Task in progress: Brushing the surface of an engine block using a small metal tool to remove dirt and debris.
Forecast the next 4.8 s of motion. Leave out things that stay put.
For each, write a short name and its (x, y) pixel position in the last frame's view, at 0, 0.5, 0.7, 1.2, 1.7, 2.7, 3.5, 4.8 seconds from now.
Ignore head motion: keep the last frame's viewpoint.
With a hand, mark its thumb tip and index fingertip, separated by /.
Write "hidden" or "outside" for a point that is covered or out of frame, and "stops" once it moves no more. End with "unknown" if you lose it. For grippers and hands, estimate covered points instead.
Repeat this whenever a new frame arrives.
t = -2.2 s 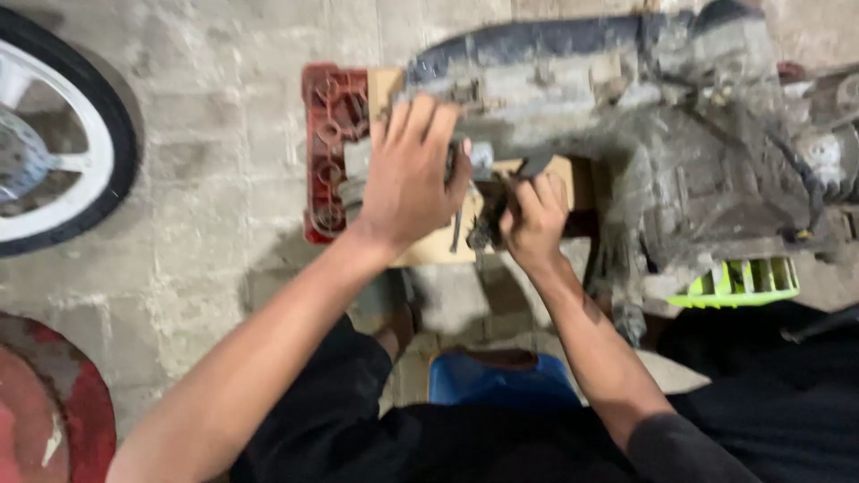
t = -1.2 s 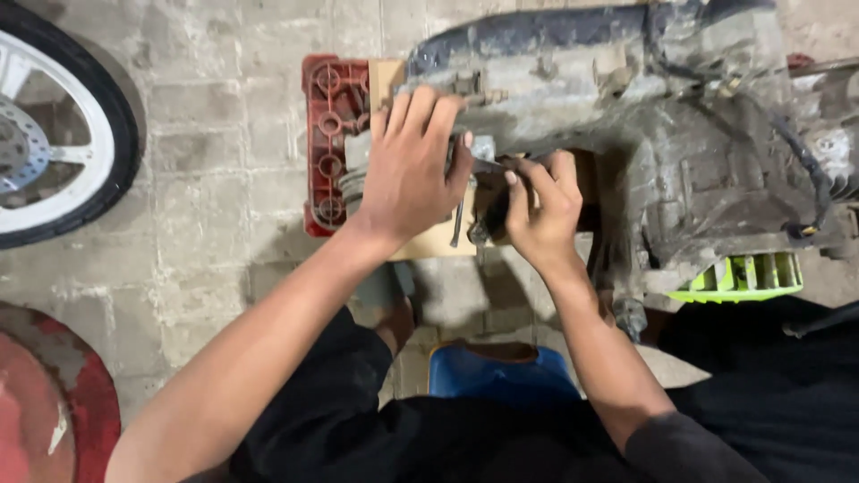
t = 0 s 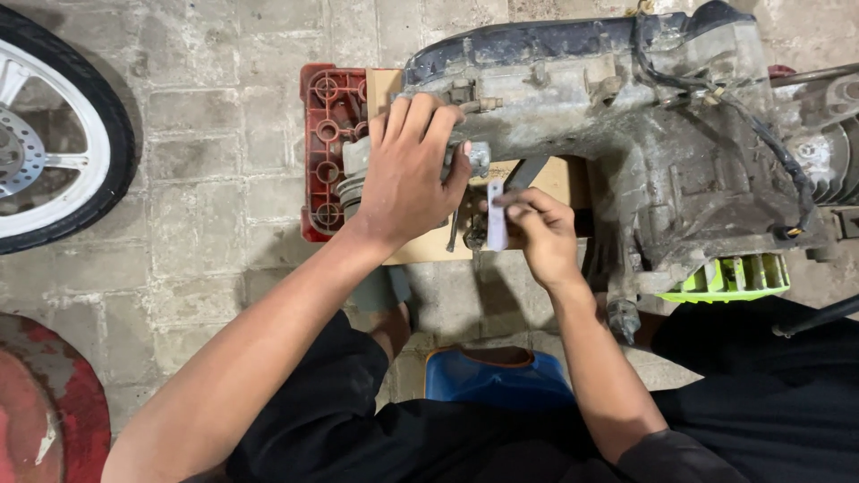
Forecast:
flat silver metal blade: (497, 215) (485, 198) (481, 189) (481, 181) hidden hidden hidden hidden
right hand: (509, 199)/(497, 194) (483, 195)/(488, 184) (487, 186)/(483, 188) (488, 182)/(487, 190) (484, 181)/(484, 188) (488, 178)/(488, 187) (489, 180)/(491, 188) (477, 179)/(480, 180)

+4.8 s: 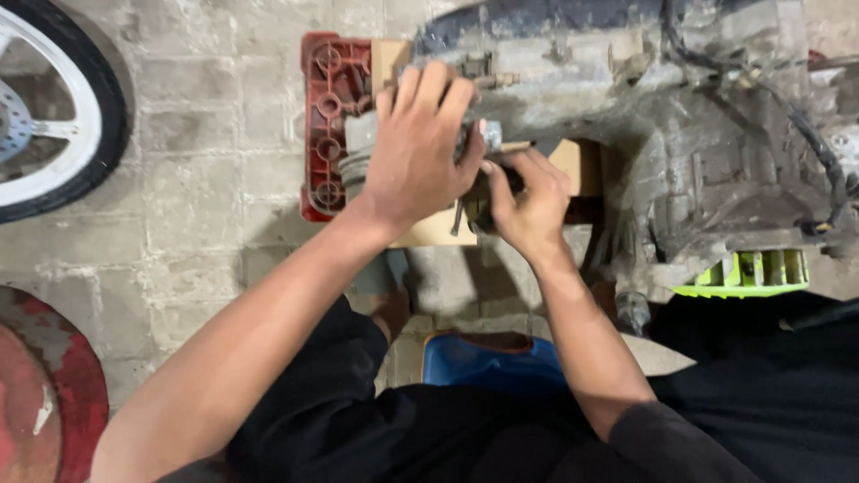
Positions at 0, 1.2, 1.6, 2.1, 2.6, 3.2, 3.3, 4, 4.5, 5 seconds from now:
flat silver metal blade: hidden hidden hidden (505, 187) (508, 160) stops
right hand: (487, 160)/(490, 161) (490, 160)/(494, 164) (487, 159)/(491, 163) (504, 167)/(510, 173) (510, 157)/(524, 173) (519, 153)/(536, 168) (517, 156)/(526, 171) (526, 158)/(543, 175) (524, 163)/(536, 178) (520, 160)/(537, 186)

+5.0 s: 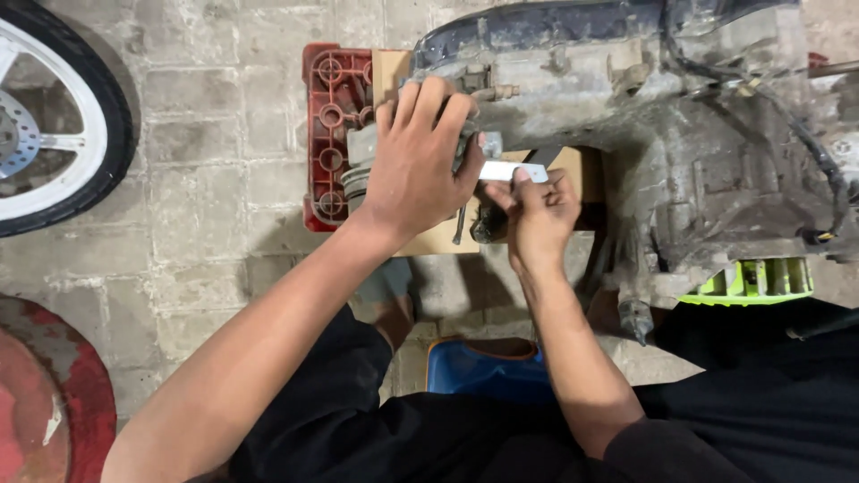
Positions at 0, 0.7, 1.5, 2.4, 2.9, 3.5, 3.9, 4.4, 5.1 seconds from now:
flat silver metal blade: (514, 172) (509, 175) (517, 168) (513, 166) (518, 163) (565, 180) (562, 199) stops
thin dark metal chisel rod: (462, 213) (462, 213) (462, 213) (462, 213) (462, 213) (462, 213) (462, 213) (467, 228) (474, 247)
right hand: (521, 171)/(537, 196) (520, 168)/(535, 191) (529, 164)/(542, 187) (519, 163)/(536, 186) (525, 159)/(538, 175) (582, 186)/(577, 193) (513, 223)/(508, 226) (470, 227)/(474, 227) (498, 279)/(498, 284)

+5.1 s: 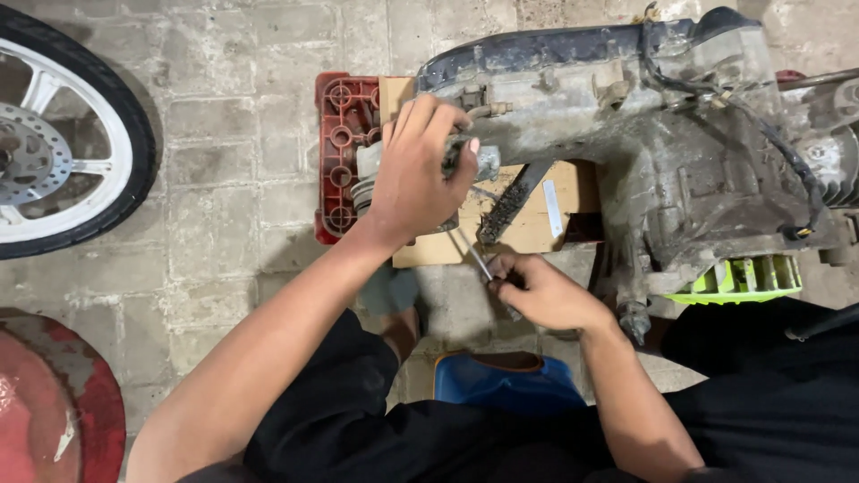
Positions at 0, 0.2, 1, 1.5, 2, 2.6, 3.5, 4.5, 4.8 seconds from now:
thin dark metal chisel rod: (474, 254) (519, 240) (520, 207) (530, 216) (514, 208) (528, 208) (539, 194) (521, 202) (525, 203)
left hand: (469, 144)/(465, 132) (463, 127)/(460, 124) (464, 132)/(461, 129) (467, 133)/(460, 130) stops
right hand: (498, 285)/(498, 290) (493, 255)/(500, 256) (491, 188)/(496, 205) (490, 190)/(494, 210) (490, 183)/(492, 201) (502, 184)/(505, 204) (503, 166)/(510, 187) (494, 175)/(498, 190) (495, 173)/(498, 188)

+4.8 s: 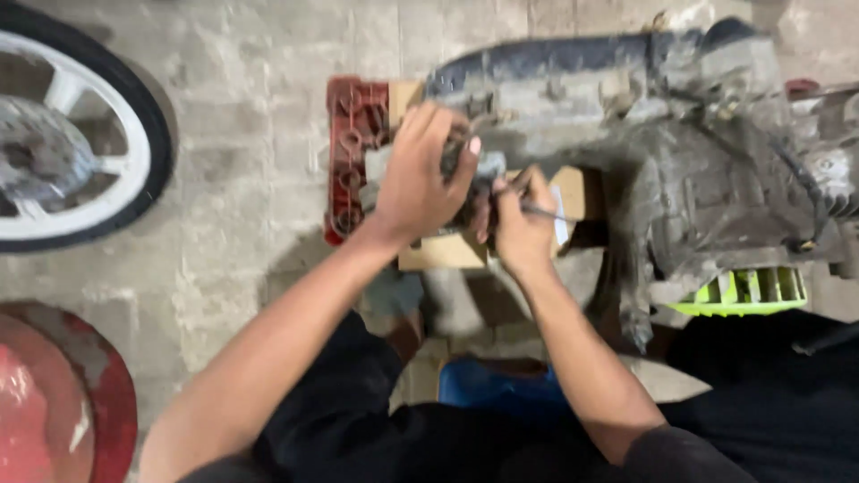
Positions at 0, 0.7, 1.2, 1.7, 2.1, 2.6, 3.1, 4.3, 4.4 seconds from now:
thin dark metal chisel rod: (528, 209) (525, 209) (545, 202) (536, 201) (539, 203) (536, 208) (524, 208) (504, 227) (501, 226)
right hand: (498, 179)/(501, 193) (496, 187)/(504, 202) (514, 177)/(522, 191) (507, 180)/(513, 195) (512, 181)/(518, 194) (509, 188)/(516, 196) (503, 191)/(504, 198) (483, 193)/(489, 209) (485, 200)/(487, 215)

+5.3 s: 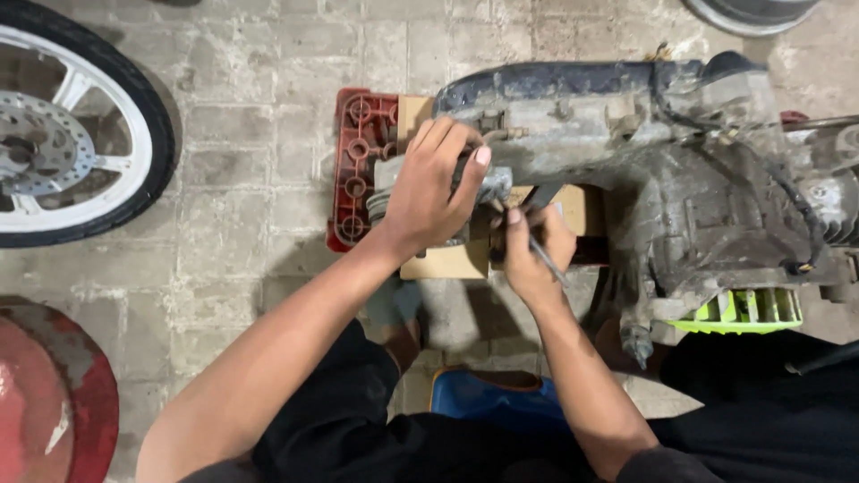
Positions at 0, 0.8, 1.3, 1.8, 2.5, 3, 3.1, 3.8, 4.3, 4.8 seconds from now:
thin dark metal chisel rod: (532, 241) (517, 244) (531, 250) (530, 249) (521, 243) (519, 250) (518, 246) (512, 246) (517, 246) (507, 249)
right hand: (518, 207)/(518, 229) (513, 206)/(501, 232) (529, 215)/(511, 236) (508, 212)/(497, 238) (505, 206)/(500, 238) (514, 212)/(495, 236) (519, 212)/(501, 236) (504, 207)/(490, 230) (518, 212)/(505, 239) (500, 207)/(490, 237)

